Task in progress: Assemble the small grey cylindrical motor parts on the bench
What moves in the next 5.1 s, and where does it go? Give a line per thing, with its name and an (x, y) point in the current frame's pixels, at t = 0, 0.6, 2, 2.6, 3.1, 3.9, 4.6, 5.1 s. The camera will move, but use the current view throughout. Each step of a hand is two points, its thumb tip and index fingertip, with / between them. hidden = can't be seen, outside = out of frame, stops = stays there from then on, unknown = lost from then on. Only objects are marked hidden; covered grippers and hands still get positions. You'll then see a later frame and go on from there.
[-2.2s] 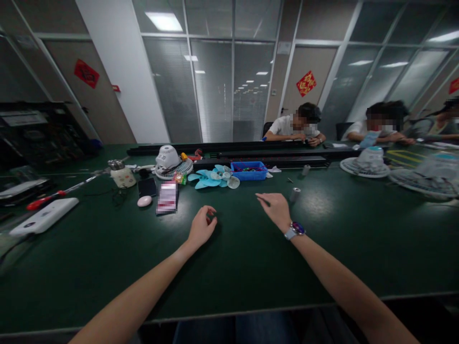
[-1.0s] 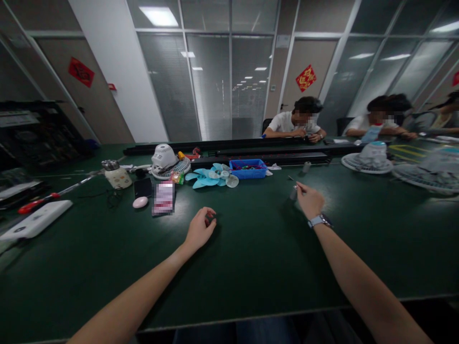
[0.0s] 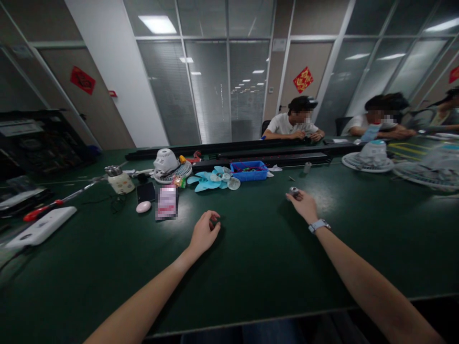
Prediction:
small grey metal cylinder: (274, 206) (235, 226) (292, 190) (301, 195) stops
tiny dark metal pin: hidden hidden hidden (225, 227) (225, 227) (304, 185) hidden hidden
left hand: (218, 224)/(219, 218) (231, 224)/(234, 216) (224, 222)/(226, 218) (219, 219)/(221, 215) (219, 219)/(220, 215) (219, 221)/(221, 217) stops

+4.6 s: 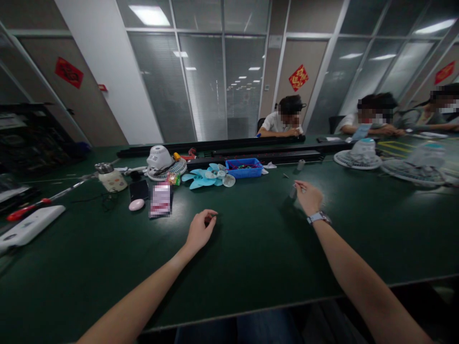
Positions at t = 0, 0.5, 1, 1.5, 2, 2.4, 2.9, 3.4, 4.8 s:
small grey metal cylinder: (293, 191) (293, 191) (297, 189) (293, 189) (232, 223) (233, 223) (231, 224) (292, 189) (295, 191)
left hand: (215, 218)/(217, 214) (215, 218)/(217, 215) (215, 218)/(217, 216) (215, 218)/(218, 216) (225, 222)/(227, 214) (230, 221)/(233, 217) (220, 215)/(220, 215) (225, 225)/(224, 223) (215, 219)/(219, 217)
right hand: (298, 184)/(296, 182) (297, 185)/(296, 183) (293, 187)/(295, 184) (284, 191)/(291, 186) (228, 233)/(227, 218) (228, 234)/(227, 219) (228, 235)/(227, 219) (284, 191)/(289, 185) (259, 202)/(248, 200)

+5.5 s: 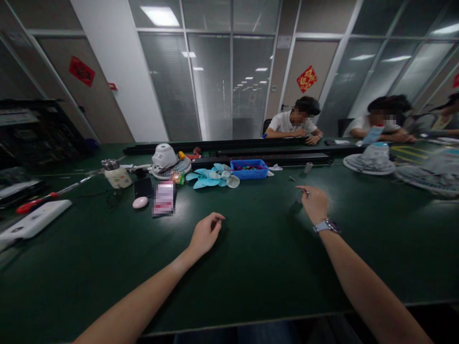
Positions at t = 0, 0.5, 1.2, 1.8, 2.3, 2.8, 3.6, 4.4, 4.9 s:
small grey metal cylinder: (305, 196) (305, 196) (305, 196) (276, 196) (238, 227) (235, 227) (305, 191) (303, 195) (303, 195)
left hand: (220, 222)/(224, 219) (220, 222)/(224, 220) (221, 222)/(225, 220) (223, 221)/(225, 218) (233, 225)/(238, 220) (226, 218)/(228, 217) (224, 220)/(226, 216) (216, 218)/(220, 217) (217, 218)/(221, 218)
right hand: (305, 191)/(297, 186) (308, 190)/(301, 185) (305, 188)/(303, 186) (271, 199)/(277, 187) (233, 235)/(233, 212) (231, 238)/(233, 212) (297, 192)/(305, 185) (231, 236)/(224, 225) (232, 232)/(225, 226)

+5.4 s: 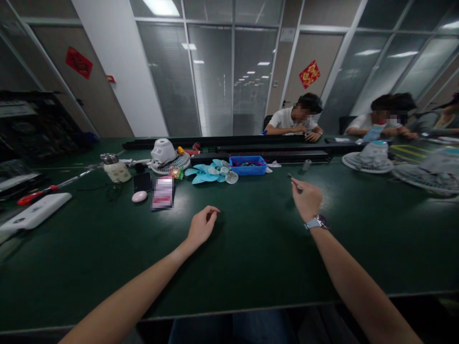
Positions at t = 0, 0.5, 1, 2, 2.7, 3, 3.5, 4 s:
small grey metal cylinder: (299, 190) (299, 190) (300, 191) (238, 210) (230, 220) (230, 219) (286, 189) (298, 191)
tiny dark metal pin: (291, 180) hidden hidden hidden hidden hidden (223, 221) (223, 221)
left hand: (215, 213)/(219, 212) (215, 213)/(219, 213) (215, 214)/(220, 213) (222, 213)/(225, 208) (222, 210)/(224, 208) (223, 219)/(224, 217) (218, 213)/(222, 213) (216, 212)/(221, 213)
right hand: (294, 184)/(292, 179) (303, 186)/(303, 183) (298, 188)/(300, 183) (236, 216)/(237, 206) (226, 228)/(229, 219) (227, 229)/(229, 219) (280, 190)/(283, 186) (292, 189)/(302, 182)

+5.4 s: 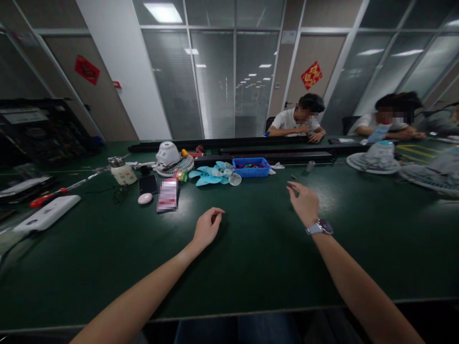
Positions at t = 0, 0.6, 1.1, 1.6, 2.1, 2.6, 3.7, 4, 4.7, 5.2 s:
small grey metal cylinder: hidden (301, 195) (301, 195) (302, 194) (253, 203) (234, 220) (255, 201) (304, 192) stops
tiny dark metal pin: (288, 185) hidden hidden hidden hidden hidden hidden (229, 223) stops
left hand: (220, 214)/(224, 213) (220, 215)/(224, 213) (220, 215)/(225, 214) (221, 216)/(225, 215) (226, 216)/(227, 214) (233, 218)/(235, 213) (228, 222)/(229, 219) (228, 222)/(229, 220) (225, 216)/(225, 213) (220, 213)/(222, 210)
right hand: (289, 189)/(287, 183) (307, 187)/(306, 184) (304, 188)/(303, 186) (296, 195)/(303, 185) (252, 208)/(251, 193) (235, 225)/(229, 204) (254, 206)/(254, 190) (298, 190)/(305, 181) (299, 192)/(306, 183) (270, 198)/(271, 185)

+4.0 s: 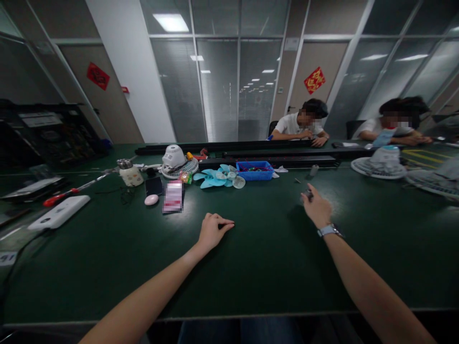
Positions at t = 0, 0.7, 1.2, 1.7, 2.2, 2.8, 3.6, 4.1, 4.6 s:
left hand: (232, 224)/(233, 222) (229, 218)/(229, 215) (224, 215)/(226, 212) stops
right hand: (302, 194)/(309, 184) (302, 195)/(310, 186) (274, 201)/(275, 188) (235, 236)/(228, 226) (301, 193)/(300, 185) (307, 196)/(306, 189) (308, 194)/(306, 191) (306, 195)/(305, 191) (308, 194)/(309, 187)

